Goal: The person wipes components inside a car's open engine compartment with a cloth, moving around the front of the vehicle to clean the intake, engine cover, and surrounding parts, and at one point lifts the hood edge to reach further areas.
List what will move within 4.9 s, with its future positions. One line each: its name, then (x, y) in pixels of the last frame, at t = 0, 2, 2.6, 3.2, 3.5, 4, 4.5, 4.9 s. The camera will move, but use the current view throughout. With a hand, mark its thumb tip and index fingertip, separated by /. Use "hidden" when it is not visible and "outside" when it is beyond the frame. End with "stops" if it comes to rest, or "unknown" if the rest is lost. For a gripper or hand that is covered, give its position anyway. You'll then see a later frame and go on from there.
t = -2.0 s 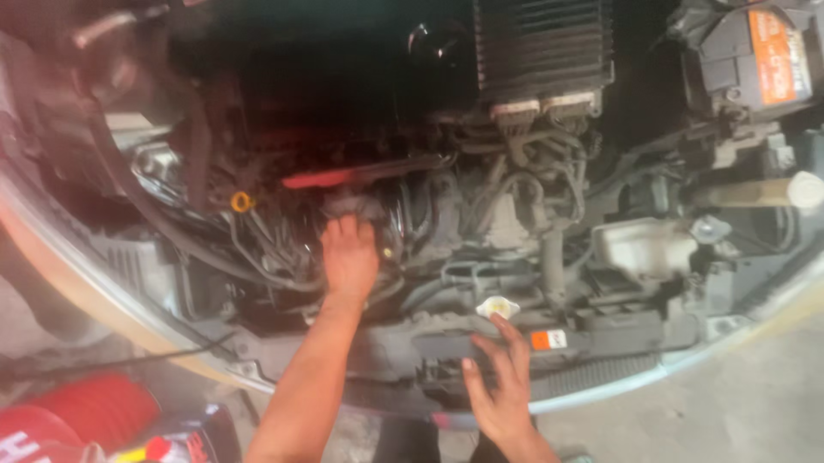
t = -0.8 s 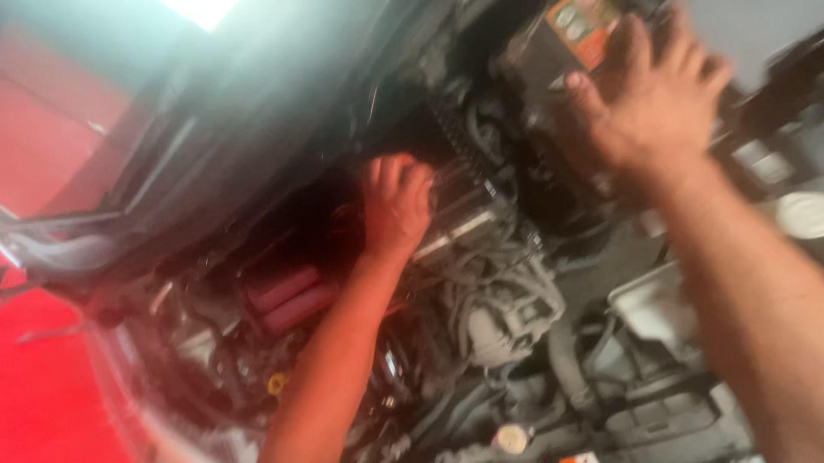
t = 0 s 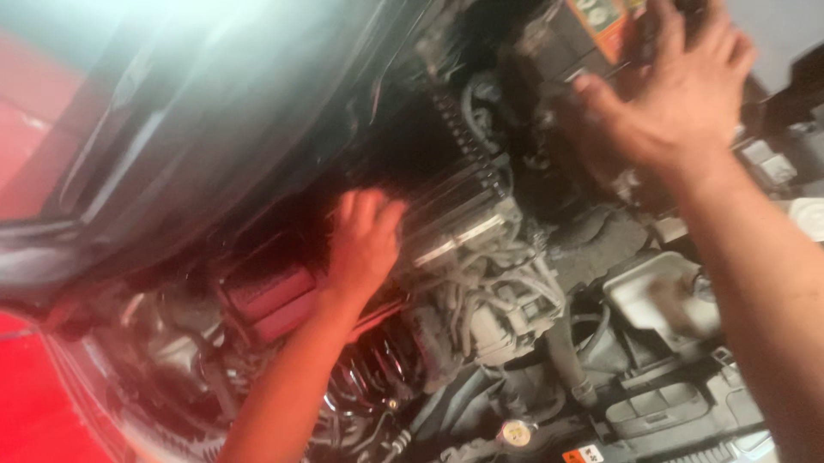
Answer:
gray cleaning cloth: (395, 221) (399, 222) (398, 214) hidden hidden hidden (384, 190) (380, 201)
left hand: (407, 209)/(418, 192) (379, 221)/(377, 207) (394, 202)/(392, 193) (390, 201)/(395, 190) (424, 178)/(433, 162) (477, 144)/(483, 128) (373, 182)/(373, 178) (373, 205)/(380, 188)

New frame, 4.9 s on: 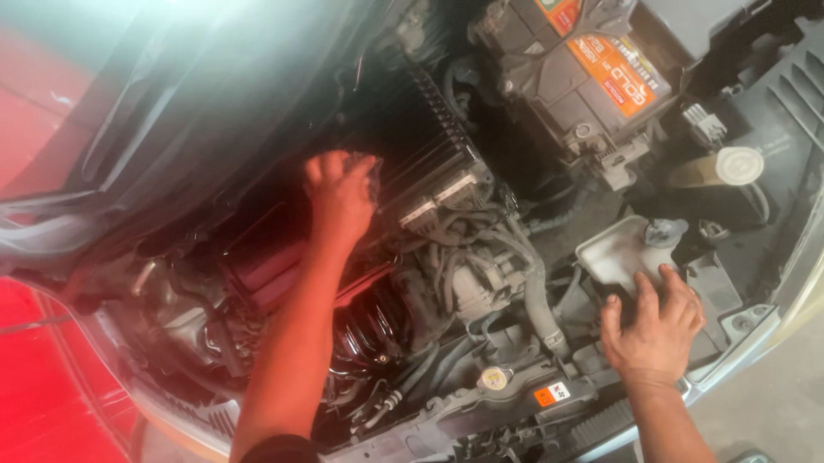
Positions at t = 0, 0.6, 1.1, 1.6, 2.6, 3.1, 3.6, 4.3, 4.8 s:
gray cleaning cloth: (369, 176) (372, 166) (373, 158) (401, 146) hidden hidden hidden hidden hidden
left hand: (363, 180)/(369, 164) (388, 156)/(393, 140) (354, 163)/(353, 156) (399, 142)/(391, 137) (390, 146)/(391, 134) (376, 141)/(378, 129) (338, 171)/(339, 157) (355, 152)/(356, 133) (321, 156)/(318, 138)
right hand: (613, 299)/(640, 274) (618, 299)/(643, 277) (619, 297)/(643, 279) (619, 301)/(639, 285) (618, 299)/(634, 287) (620, 304)/(634, 292) (622, 307)/(633, 294) (609, 317)/(621, 298) (574, 332)/(584, 309)

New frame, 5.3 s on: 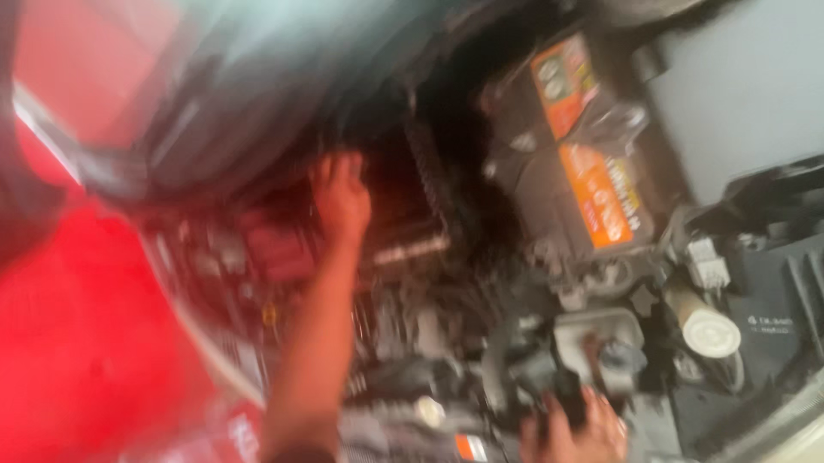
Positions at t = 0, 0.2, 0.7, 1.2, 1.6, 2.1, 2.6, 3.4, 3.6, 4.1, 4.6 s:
gray cleaning cloth: hidden hidden (339, 172) (348, 161) (356, 151) (368, 137) (368, 193) (372, 191) (371, 194) (379, 186) (348, 206)
left hand: (343, 175)/(347, 165) (337, 181)/(343, 168) (337, 169)/(337, 158) (334, 161)/(335, 149) (383, 134)/(385, 120) (369, 158)/(373, 142) (378, 212)/(373, 200) (384, 206)/(384, 193) (381, 221)/(380, 208) (393, 198)/(395, 180) (351, 213)/(350, 202)
right hand: (537, 419)/(553, 400) (524, 422)/(543, 398) (529, 417)/(547, 393) (530, 410)/(548, 392) (532, 412)/(544, 393) (538, 410)/(548, 392) (542, 405)/(553, 391) (549, 403)/(562, 390) (544, 405)/(557, 394) stops

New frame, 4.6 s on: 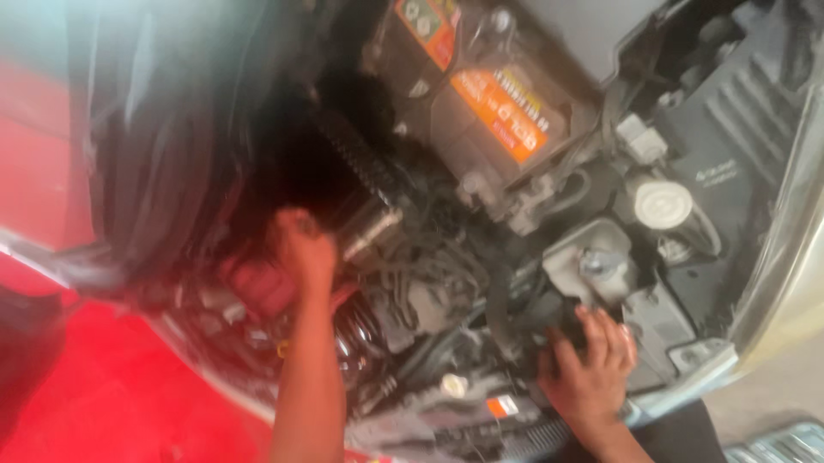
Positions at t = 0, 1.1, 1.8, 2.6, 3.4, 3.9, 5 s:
gray cleaning cloth: (306, 224) (382, 326) (350, 267) (365, 246) (356, 274) (386, 240) (382, 247)
left hand: (312, 229)/(306, 219) (334, 320)/(329, 309) (339, 218)/(333, 205) (344, 200)/(350, 185) (329, 228)/(331, 215) (355, 189)/(358, 183) (356, 209)/(353, 191)
right hand: (548, 347)/(550, 326) (415, 330)/(413, 296) (351, 287)/(338, 256) (361, 268)/(352, 241) (368, 288)/(355, 257) (387, 261)/(388, 225) (403, 253)/(394, 225)

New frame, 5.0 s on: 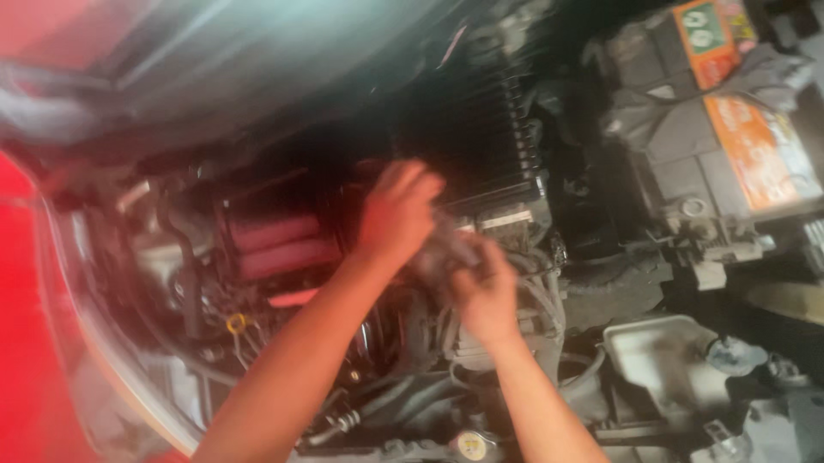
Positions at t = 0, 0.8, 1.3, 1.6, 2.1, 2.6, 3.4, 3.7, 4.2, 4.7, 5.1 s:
gray cleaning cloth: (444, 251) (438, 254) (491, 249) (471, 251) (524, 243) (491, 257) (471, 274) (461, 276) (436, 289) (526, 256) (523, 112)
left hand: (442, 198)/(453, 178) (426, 204)/(433, 196) (483, 197)/(495, 183) (477, 196)/(486, 184) (502, 196)/(513, 182) (475, 208)/(484, 185) (454, 229)/(458, 213) (439, 232)/(440, 220) (445, 237)/(449, 219) (488, 237)/(485, 214) (456, 193)/(430, 156)
right hand: (458, 268)/(464, 236) (442, 272)/(447, 245) (478, 260)/(489, 239) (474, 262)/(491, 236) (486, 263)/(507, 241) (454, 276)/(476, 243) (449, 283)/(461, 260) (432, 286)/(441, 260) (424, 299)/(430, 267) (534, 272)/(545, 240) (519, 108)/(510, 97)

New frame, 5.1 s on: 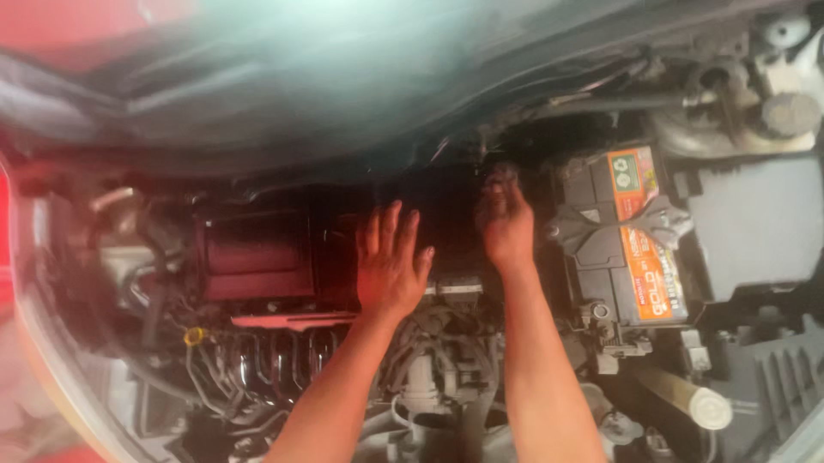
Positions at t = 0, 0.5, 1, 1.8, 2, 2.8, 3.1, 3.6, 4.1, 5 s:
gray cleaning cloth: (497, 189) (500, 175) (455, 132) (652, 70) (646, 67) (637, 44) outside (749, 26) (750, 46) (670, 61)
left hand: (429, 250)/(411, 213) (441, 251)/(423, 211) (446, 251)/(428, 210) (440, 251)/(421, 211) (441, 250)/(422, 209) (437, 254)/(420, 214) (438, 255)/(421, 216) (433, 256)/(417, 216) (441, 254)/(424, 213) (449, 247)/(430, 205)
right hand: (494, 186)/(488, 173) (489, 198)/(504, 173) (470, 169)/(442, 152) (644, 118)/(611, 75) (624, 115)/(613, 75) (634, 55)/(649, 21) outside (722, 9)/outside (699, 50)/(741, 29) (636, 81)/(644, 72)

